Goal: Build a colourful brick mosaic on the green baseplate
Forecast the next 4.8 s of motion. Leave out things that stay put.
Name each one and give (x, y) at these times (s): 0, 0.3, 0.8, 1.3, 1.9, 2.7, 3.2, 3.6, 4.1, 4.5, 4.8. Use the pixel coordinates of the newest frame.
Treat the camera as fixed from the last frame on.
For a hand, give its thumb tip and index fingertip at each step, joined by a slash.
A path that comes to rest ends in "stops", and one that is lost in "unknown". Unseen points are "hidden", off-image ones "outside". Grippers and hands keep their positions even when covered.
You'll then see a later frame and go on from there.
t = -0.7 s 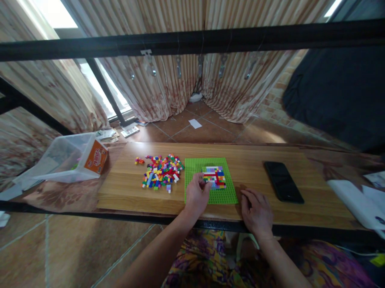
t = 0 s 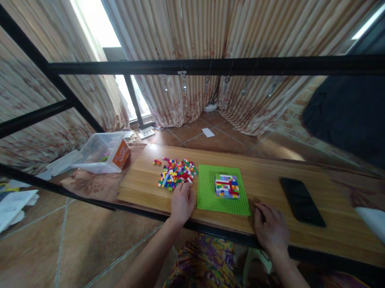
left hand: (191, 191)/(194, 187) (187, 186)/(189, 185) (193, 187)/(195, 190) (219, 191)/(220, 194) (220, 191)/(219, 195) (219, 188)/(219, 194) (220, 189)/(218, 194) (213, 189)/(215, 193) (185, 183)/(187, 182) (187, 182)/(188, 183) (197, 185)/(199, 187)

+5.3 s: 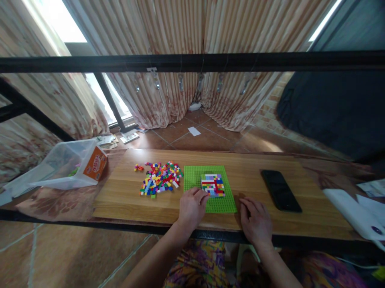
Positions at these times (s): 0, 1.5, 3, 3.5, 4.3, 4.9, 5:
long white brick: (176, 184) (176, 184) (175, 185) (179, 188) (199, 194) (211, 204) (214, 206)
left hand: (207, 196)/(208, 198) (205, 191)/(204, 184) (175, 190)/(174, 184) (181, 193)/(180, 190) (199, 201)/(200, 196) (206, 206)/(211, 207) (209, 208)/(213, 211)

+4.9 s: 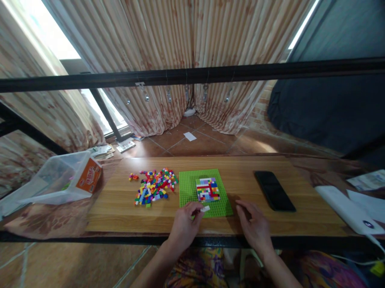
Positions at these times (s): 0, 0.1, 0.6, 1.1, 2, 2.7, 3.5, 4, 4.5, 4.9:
long white brick: (206, 209) (209, 211) (215, 209) (212, 198) stops
small pink brick: hidden hidden hidden hidden hidden hidden (197, 195) (209, 187) (211, 188) (211, 190)
left hand: (201, 212)/(206, 213) (204, 214)/(208, 216) (207, 210)/(211, 210) (201, 196)/(197, 186) (207, 195)/(198, 183) (173, 189)/(176, 188) (194, 195)/(198, 196) (208, 193)/(212, 197) (211, 194)/(213, 199) (211, 194)/(213, 200)
right hand: (237, 208)/(235, 204) (230, 212)/(227, 205) (221, 211)/(216, 209) (218, 197)/(214, 197) (215, 197)/(215, 196) (240, 205)/(238, 203) stops

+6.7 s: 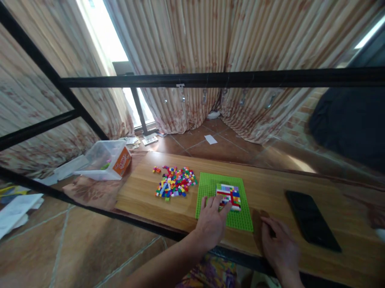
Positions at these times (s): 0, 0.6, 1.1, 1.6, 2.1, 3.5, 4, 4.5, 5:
long light blue brick: (163, 189) (164, 187) (160, 187) (183, 201) stops
small dark blue brick: hidden hidden hidden hidden hidden (244, 213) (241, 205) (246, 203) (241, 206)
left hand: (226, 217)/(232, 205) (164, 191)/(164, 184) (161, 191)/(162, 187) (179, 205)/(183, 200) (182, 197)/(188, 195) (229, 219)/(227, 214) (215, 211)/(215, 208) (214, 213)/(216, 209) (216, 216)/(219, 203)
right hand: (264, 224)/(261, 219) (264, 225)/(262, 220) (265, 223)/(261, 219) (264, 223)/(261, 219) (265, 224)/(262, 219) (245, 216)/(241, 211) (242, 209)/(238, 202) (249, 202)/(244, 200) (242, 200)/(238, 202)

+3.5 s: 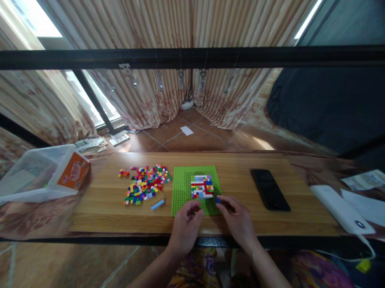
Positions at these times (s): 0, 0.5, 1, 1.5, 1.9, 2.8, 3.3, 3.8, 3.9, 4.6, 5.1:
small dark blue brick: (218, 200) (214, 193) (219, 190) (214, 194) stops
left hand: (203, 210)/(202, 206) (190, 205)/(191, 202) (190, 207)/(192, 203) (192, 210)/(194, 196) (192, 210)/(195, 197) (126, 204)/(129, 199) (129, 204)/(132, 199) (129, 202)/(130, 200) (129, 200)/(129, 202) (130, 200)/(131, 197) (132, 200)/(132, 197)
right hand: (218, 204)/(215, 199) (215, 198)/(211, 191) (220, 190)/(217, 188) (214, 189)/(212, 190) (214, 189)/(211, 191) (234, 200)/(234, 195) stops

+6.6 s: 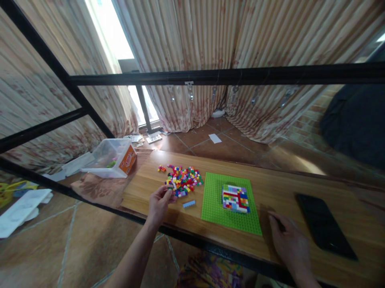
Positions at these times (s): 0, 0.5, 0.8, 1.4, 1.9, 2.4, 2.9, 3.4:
left hand: (175, 189)/(173, 188) (174, 188)/(179, 183) (175, 188)/(181, 184) (164, 187)/(167, 183) (164, 189)/(168, 187) (167, 194)/(171, 190) (169, 191)/(168, 189) (170, 190)/(169, 187)

